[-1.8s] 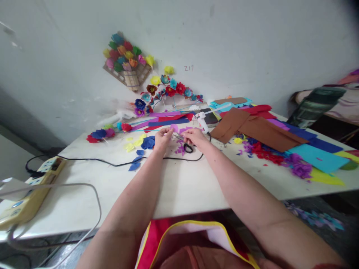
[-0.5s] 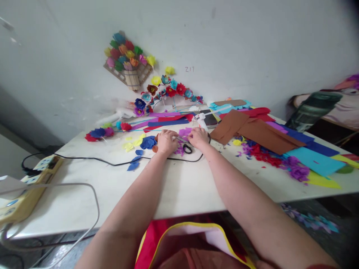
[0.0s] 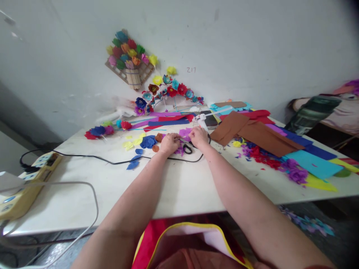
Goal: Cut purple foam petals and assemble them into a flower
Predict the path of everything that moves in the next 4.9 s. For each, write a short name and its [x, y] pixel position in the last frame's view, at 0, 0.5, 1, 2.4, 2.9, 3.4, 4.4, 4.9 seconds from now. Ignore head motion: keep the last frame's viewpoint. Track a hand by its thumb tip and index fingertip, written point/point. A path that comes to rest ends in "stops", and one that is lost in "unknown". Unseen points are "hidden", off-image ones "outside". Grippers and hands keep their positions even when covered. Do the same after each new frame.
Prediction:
left hand: [177, 141]/[181, 138] [180, 144]/[184, 141] [181, 142]/[182, 138] [182, 135]/[176, 138] [180, 136]/[176, 136] stops
right hand: [191, 134]/[189, 136] [189, 136]/[190, 135] [191, 132]/[189, 134] [181, 136]/[184, 137] [181, 136]/[183, 136] [181, 136]/[181, 134] [185, 136]/[183, 133] [186, 135]/[185, 134]

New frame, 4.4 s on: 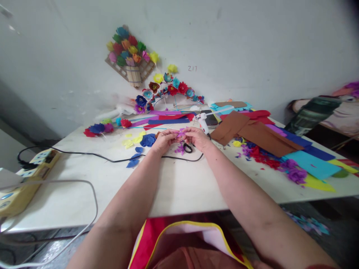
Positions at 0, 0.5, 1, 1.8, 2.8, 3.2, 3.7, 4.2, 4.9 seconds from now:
left hand: [178, 135]/[178, 132] [178, 135]/[177, 133] [177, 133]/[178, 134] [180, 137]/[180, 132] [185, 133]/[181, 140] stops

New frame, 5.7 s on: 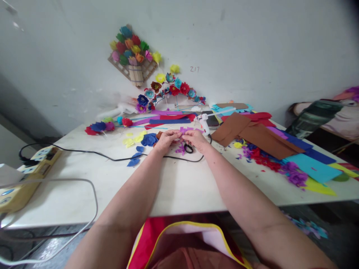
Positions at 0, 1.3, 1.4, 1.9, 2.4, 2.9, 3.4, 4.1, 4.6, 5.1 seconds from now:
black-handled scissors: [187, 146] [187, 146] [187, 146] [187, 146] [187, 146] [186, 143] [187, 142] [192, 134] [190, 136] [189, 138]
small purple foam piece: [182, 134] [181, 135] [181, 135] [180, 133] [177, 132] [175, 131] stops
left hand: [183, 134]/[181, 135] [180, 132]/[176, 135] [180, 132]/[176, 135] [183, 134]/[177, 137] [181, 132]/[176, 136] [179, 131]/[175, 134] stops
right hand: [182, 137]/[183, 140] [181, 136]/[185, 139] [182, 135]/[185, 138] [180, 132]/[186, 137] [186, 133]/[188, 136] [188, 146]/[191, 141] [189, 145]/[189, 141] [184, 135]/[191, 139] [185, 134]/[189, 141] [185, 138]/[189, 142]

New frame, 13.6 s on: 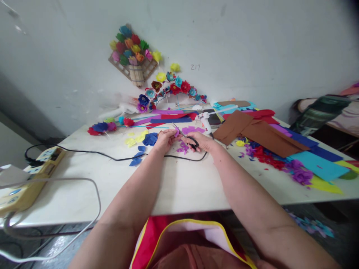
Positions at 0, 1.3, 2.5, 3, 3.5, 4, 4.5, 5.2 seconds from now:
black-handled scissors: [187, 138] [187, 137] [187, 137] [187, 137] [191, 136] [194, 139] [192, 137] [188, 143]
left hand: [177, 131]/[175, 132] [178, 131]/[176, 132] [178, 132]/[176, 133] [178, 132]/[176, 132] [173, 125]/[171, 129] [177, 127]/[173, 131] [176, 127]/[173, 132] [182, 130]/[178, 137]
right hand: [180, 141]/[187, 142] [181, 140]/[188, 142] [180, 141]/[188, 141] [179, 140]/[188, 140] [186, 141]/[192, 142] [188, 138]/[191, 145] [184, 142]/[192, 142] [188, 146]/[189, 145]

